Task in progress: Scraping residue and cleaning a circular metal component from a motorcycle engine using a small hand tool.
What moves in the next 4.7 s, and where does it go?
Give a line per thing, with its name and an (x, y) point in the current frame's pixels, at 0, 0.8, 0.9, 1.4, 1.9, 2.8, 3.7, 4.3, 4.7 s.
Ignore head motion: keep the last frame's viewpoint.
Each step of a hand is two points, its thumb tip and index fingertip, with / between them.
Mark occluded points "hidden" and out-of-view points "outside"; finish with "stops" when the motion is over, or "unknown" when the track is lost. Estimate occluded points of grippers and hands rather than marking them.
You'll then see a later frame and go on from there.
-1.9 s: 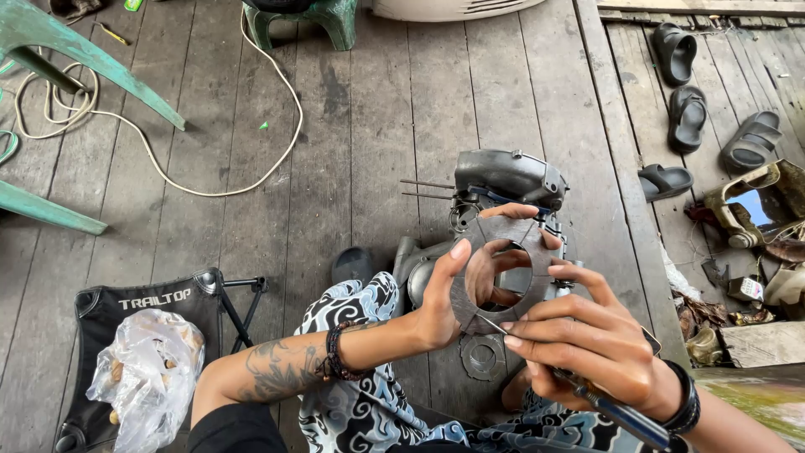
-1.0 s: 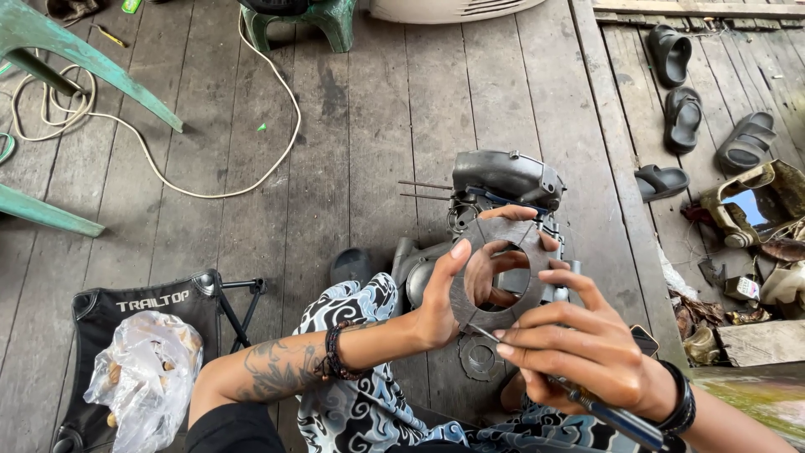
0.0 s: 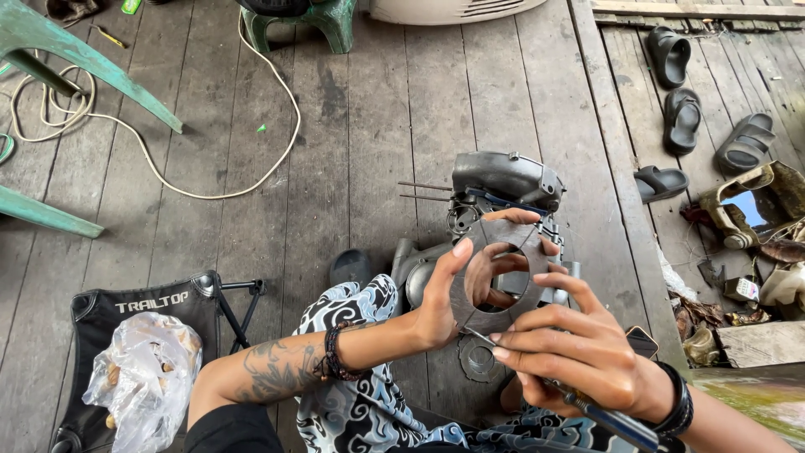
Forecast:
left hand: (469, 241)/(533, 214) (469, 245)/(544, 246) (469, 245)/(547, 247) (469, 245)/(543, 247) (470, 246)/(534, 253) (471, 245)/(544, 255) (469, 245)/(532, 250) (467, 246)/(539, 252) (473, 246)/(532, 221)
right hand: (520, 358)/(499, 355) (519, 353)/(502, 346) (519, 354)/(500, 350) (513, 356)/(500, 349) (514, 352)/(503, 346) (515, 362)/(495, 355) (522, 347)/(505, 344) (503, 368)/(495, 357) (512, 358)/(500, 350)

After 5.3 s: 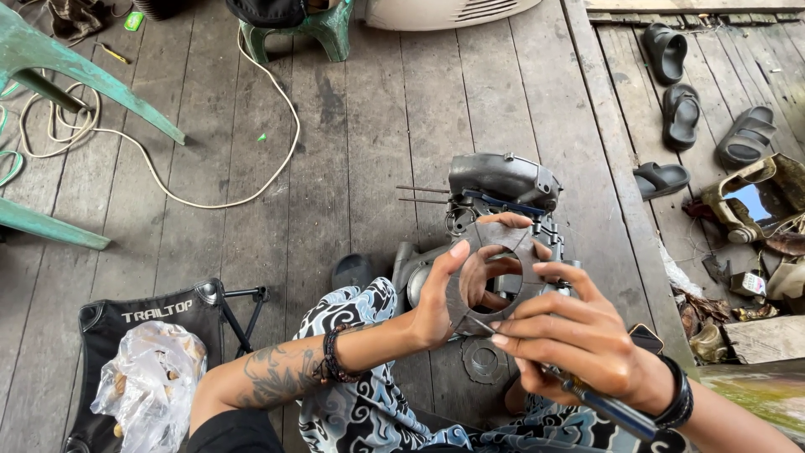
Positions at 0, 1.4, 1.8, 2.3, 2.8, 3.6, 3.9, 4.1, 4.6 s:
flat metal ring plate: (492, 279) (494, 282) (496, 281) (495, 282) (497, 284) (513, 312) (511, 321) stops
blue-handled screwdriver: (570, 383) (565, 395) (576, 398) (571, 396) (560, 386) (621, 356) (620, 358) (613, 359) (626, 359)
left hand: (464, 245)/(524, 221) (468, 250)/(527, 224) (464, 246)/(533, 231) (463, 242)/(532, 220) (470, 247)/(536, 226) (483, 253)/(549, 274) (493, 263)/(536, 308) (487, 254)/(550, 281) (496, 261)/(542, 291)
right hand: (509, 349)/(496, 344) (505, 366)/(491, 357) (519, 364)/(499, 361) (516, 375)/(500, 369) (510, 365)/(499, 350) (543, 345)/(536, 327) (546, 352)/(530, 330) (536, 342)/(524, 331) (545, 339)/(530, 328)

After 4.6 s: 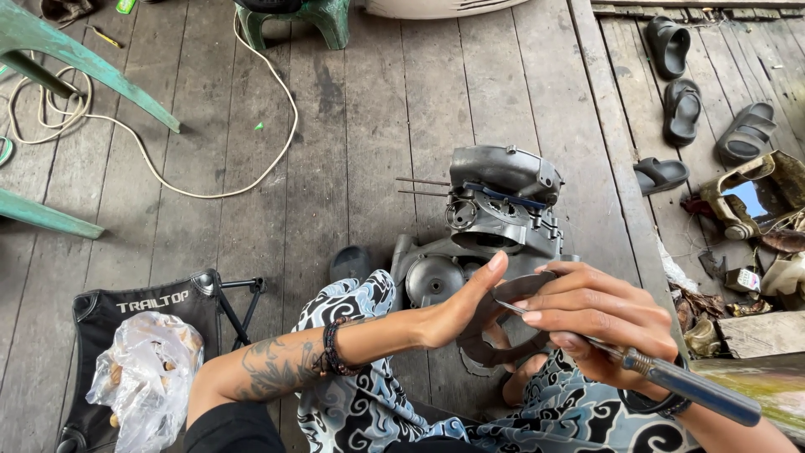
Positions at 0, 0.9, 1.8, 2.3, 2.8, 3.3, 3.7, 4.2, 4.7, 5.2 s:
flat metal ring plate: (509, 318) (507, 326) (507, 330) (505, 338) (507, 340) (505, 337) (508, 337) (503, 324) stops
blue-handled screwdriver: (628, 357) (615, 365) (624, 374) (619, 376) (631, 379) (630, 378) (629, 372) (632, 352) stops
left hand: (498, 257)/(542, 287) (501, 266)/(540, 302) (502, 258)/(561, 290) (505, 272)/(560, 312) (504, 279)/(546, 312) (483, 254)/(568, 312) (488, 257)/(565, 329) (480, 244)/(557, 295) (480, 237)/(561, 291) (484, 241)/(562, 310)
right hand: (546, 336)/(531, 325) (538, 338)/(522, 324) (546, 350)/(530, 334) (549, 343)/(530, 330) (552, 360)/(529, 337) (550, 366)/(526, 341) (545, 348)/(523, 338) (547, 334)/(518, 318) (542, 336)/(515, 315) (547, 331)/(524, 318)

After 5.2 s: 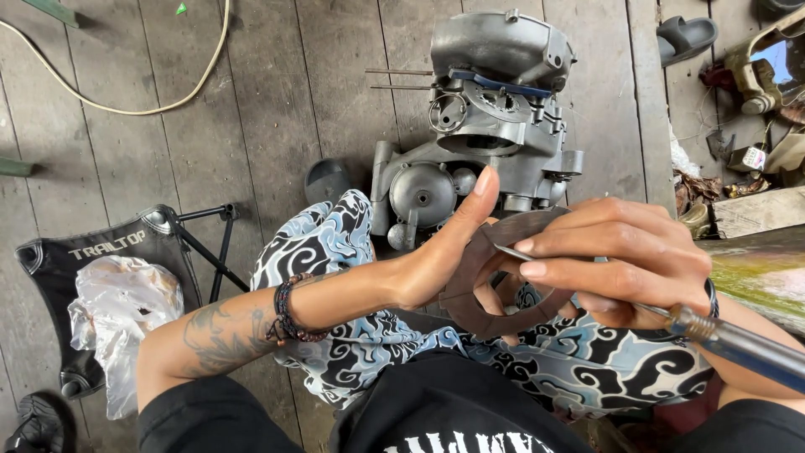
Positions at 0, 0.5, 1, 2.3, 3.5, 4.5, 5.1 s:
blue-handled screwdriver: (673, 320) (667, 318) (665, 322) (661, 322) (660, 331) (645, 322) (642, 315)
left hand: (485, 175)/(578, 250) (483, 177)/(573, 252) (486, 182)/(564, 256) (489, 178)/(574, 256) (491, 181)/(574, 246) (488, 177)/(564, 261) (489, 175)/(561, 263)
right hand: (562, 293)/(532, 275) (560, 292)/(525, 274) (561, 294)/(527, 276) (551, 290)/(524, 276) (554, 291)/(524, 281) (545, 289)/(514, 271) (546, 283)/(510, 267)

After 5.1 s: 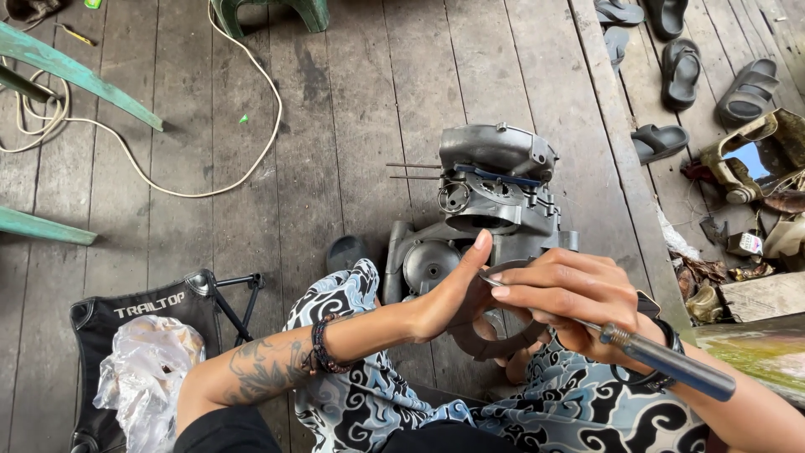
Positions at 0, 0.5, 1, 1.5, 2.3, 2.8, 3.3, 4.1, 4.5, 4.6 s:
left hand: (479, 230)/(548, 307) (481, 235)/(552, 296) (485, 235)/(546, 305) (478, 234)/(540, 319) (484, 230)/(551, 300) (481, 233)/(548, 279) (484, 232)/(551, 298) (487, 237)/(554, 283) (486, 238)/(547, 303) (482, 233)/(549, 297)

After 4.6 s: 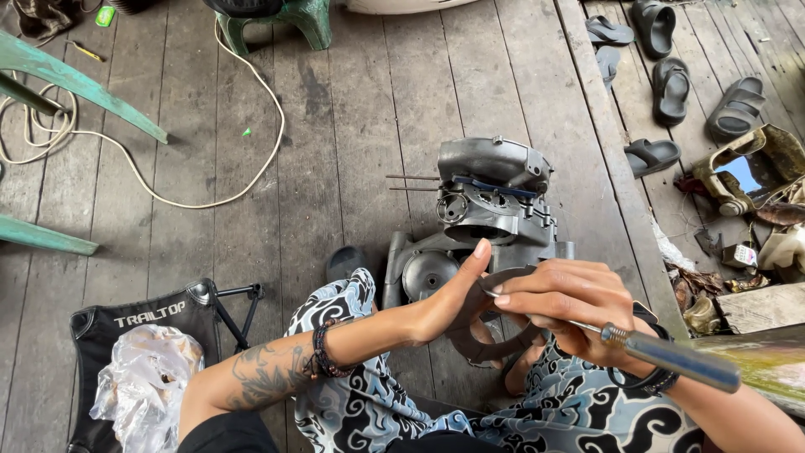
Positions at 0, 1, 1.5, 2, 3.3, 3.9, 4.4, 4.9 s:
flat metal ring plate: (496, 315) (495, 316) (495, 316) (496, 319) (484, 303) (388, 349) (385, 346) (393, 356)
blue-handled screwdriver: (610, 333) (610, 337) (595, 342) (613, 342) (709, 422) (689, 390) (645, 359) (616, 338)
left hand: (478, 241)/(544, 304) (480, 244)/(541, 315) (479, 245)/(542, 280) (480, 244)/(545, 307) (457, 275)/(540, 239) (352, 365)/(400, 270) (346, 358)/(395, 269) (362, 364)/(402, 280)
right hand: (527, 320)/(503, 307) (533, 326)/(508, 315) (520, 324)/(497, 313) (532, 330)/(507, 317) (661, 397)/(619, 331) (670, 402)/(656, 383) (608, 344)/(613, 344) (609, 335)/(619, 345)

